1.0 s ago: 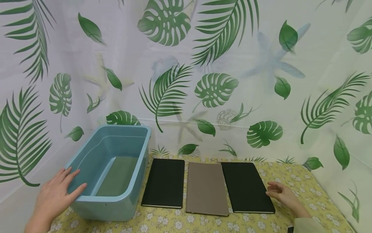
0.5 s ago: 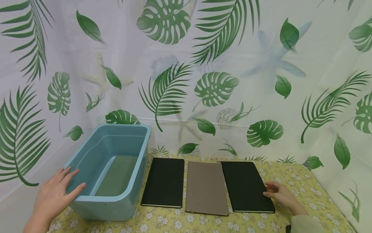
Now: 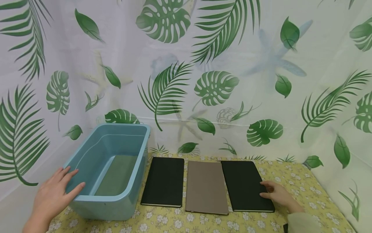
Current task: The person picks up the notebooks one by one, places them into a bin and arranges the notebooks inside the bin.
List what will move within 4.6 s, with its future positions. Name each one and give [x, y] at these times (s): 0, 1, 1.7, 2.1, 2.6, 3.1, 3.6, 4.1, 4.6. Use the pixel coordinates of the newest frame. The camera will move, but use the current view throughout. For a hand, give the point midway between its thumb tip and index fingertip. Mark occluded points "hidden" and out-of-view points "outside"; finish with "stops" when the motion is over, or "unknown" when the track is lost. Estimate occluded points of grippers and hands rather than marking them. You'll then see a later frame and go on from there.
black notebook: [246, 185] [246, 185] [246, 185] [246, 185] [247, 185] [248, 184] [250, 185] [250, 184] [253, 181]
right hand: [259, 182] [251, 182] [252, 181] [253, 182] [255, 182] [258, 181] [259, 180] [260, 179] [263, 175]

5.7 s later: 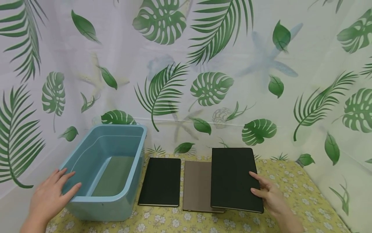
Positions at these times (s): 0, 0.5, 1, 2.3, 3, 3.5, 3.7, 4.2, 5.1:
black notebook: [235, 179] [227, 176] [216, 172] [198, 168] [190, 166] [183, 164] [179, 160] [170, 157] [147, 153]
right hand: [248, 173] [241, 170] [233, 166] [216, 165] [208, 163] [202, 160] [199, 157] [191, 153] [170, 147]

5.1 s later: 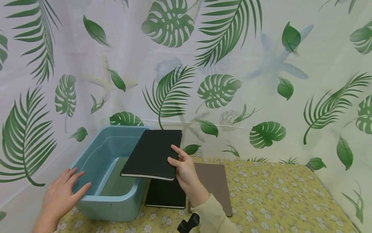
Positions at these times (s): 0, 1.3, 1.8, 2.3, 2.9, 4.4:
black notebook: [155, 154] [129, 153] [121, 157] [121, 176] stops
right hand: [177, 148] [147, 147] [137, 148] [144, 148] [159, 156] [178, 168]

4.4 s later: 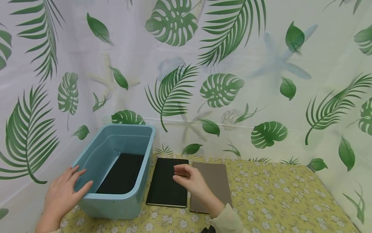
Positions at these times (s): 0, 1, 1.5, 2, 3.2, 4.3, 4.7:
right hand: [180, 167] [207, 170] [218, 175] [223, 177] [227, 185] [225, 191] [227, 186]

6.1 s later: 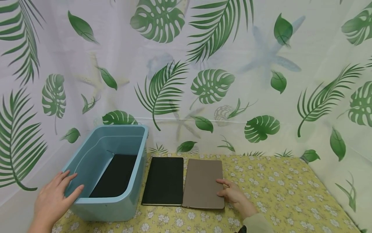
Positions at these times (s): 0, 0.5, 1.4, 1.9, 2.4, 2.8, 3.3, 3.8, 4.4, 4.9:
brown notebook: [204, 183] [204, 182] [207, 180] [208, 176] [209, 175] [207, 174] [199, 171] [188, 169] [179, 160] [167, 152]
right hand: [220, 181] [220, 178] [223, 176] [225, 174] [226, 174] [224, 172] [218, 171] [209, 168] [201, 160] [190, 152]

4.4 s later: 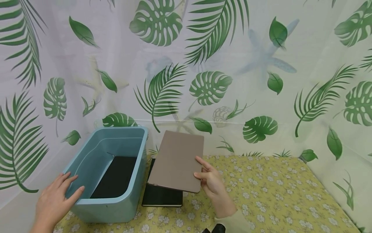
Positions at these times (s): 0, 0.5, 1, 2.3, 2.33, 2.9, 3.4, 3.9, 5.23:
brown notebook: [178, 161] [166, 153] [148, 152] [117, 160] [116, 161] [116, 178] stops
right hand: [200, 161] [189, 153] [171, 149] [138, 149] [138, 149] [156, 153] [171, 158] [178, 163] [191, 176]

